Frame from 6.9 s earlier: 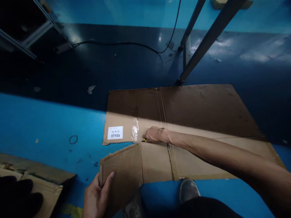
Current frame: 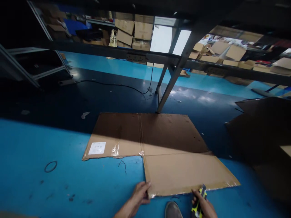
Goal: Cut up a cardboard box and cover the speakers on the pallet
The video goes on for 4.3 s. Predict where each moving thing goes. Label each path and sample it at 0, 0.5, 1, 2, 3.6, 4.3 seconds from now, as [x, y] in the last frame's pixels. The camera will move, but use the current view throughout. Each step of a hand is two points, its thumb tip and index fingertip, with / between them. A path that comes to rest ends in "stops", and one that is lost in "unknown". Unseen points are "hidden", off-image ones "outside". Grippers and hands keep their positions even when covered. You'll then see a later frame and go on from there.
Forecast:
large flattened cardboard box with white label: [152, 148] [137, 152] [140, 150] [141, 150] [147, 154] [142, 159]
yellow and black utility knife: [199, 200] [162, 181] [115, 157] [118, 162] [126, 166] [142, 175]
left hand: [149, 181]/[149, 183] [102, 187]/[100, 186] [109, 162]/[108, 166] [116, 167]/[114, 170] [116, 165]/[113, 169] [115, 164]/[112, 169]
right hand: [191, 186]/[195, 193] [160, 184]/[159, 187] [115, 163]/[117, 160] [121, 164]/[120, 163] [131, 171]/[129, 169] [148, 178]/[145, 177]

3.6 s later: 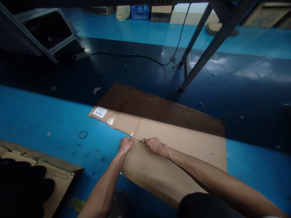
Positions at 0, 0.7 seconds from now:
large flattened cardboard box with white label: [164, 132] [159, 136]
yellow and black utility knife: [144, 141] [159, 150]
right hand: [149, 146]/[147, 144] [166, 154]/[162, 152]

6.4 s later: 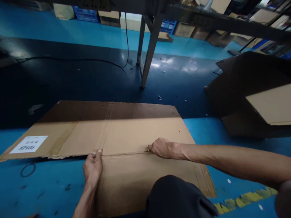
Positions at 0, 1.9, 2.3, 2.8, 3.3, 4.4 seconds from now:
large flattened cardboard box with white label: [121, 140] hidden [105, 135] [106, 135] [108, 133] [111, 126]
yellow and black utility knife: [149, 150] [172, 138] [139, 140] [135, 139] [145, 137] [139, 134]
right hand: [155, 148]/[153, 150] [175, 139]/[175, 140] [145, 138]/[143, 139] [140, 138]/[138, 139] [151, 136]/[149, 138] [142, 136]/[142, 135]

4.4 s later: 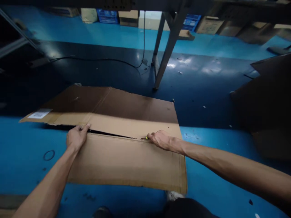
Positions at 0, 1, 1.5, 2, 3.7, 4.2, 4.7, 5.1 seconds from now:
large flattened cardboard box with white label: [121, 126] [122, 128] [122, 128] [123, 131] [128, 128] [127, 127] [126, 125] [123, 129]
yellow and black utility knife: [148, 138] [147, 144] [150, 146] [152, 147] [155, 149] [141, 148] [142, 146] [135, 143]
left hand: [90, 125]/[86, 133] [115, 131]/[105, 127] [114, 133]/[105, 127] [113, 173]/[113, 175] [120, 183]/[123, 184] unknown
right hand: [150, 140]/[151, 140] [152, 147]/[149, 147] unknown

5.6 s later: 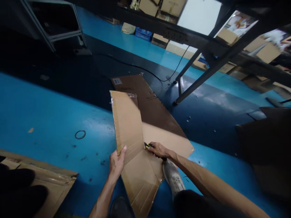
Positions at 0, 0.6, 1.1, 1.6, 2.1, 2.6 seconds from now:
yellow and black utility knife: [148, 146] [150, 151] [148, 149] [151, 157] [160, 171] [155, 166]
left hand: [126, 146]/[126, 145] [125, 149]/[125, 150] [129, 149]/[127, 149] [125, 150]/[125, 154] [125, 151]/[125, 156] [124, 153]/[125, 161]
right hand: [149, 148]/[149, 150] [152, 153]/[152, 152] [148, 153]/[149, 152] [153, 161]/[153, 158] [163, 174]/[161, 170] [157, 170]/[157, 166]

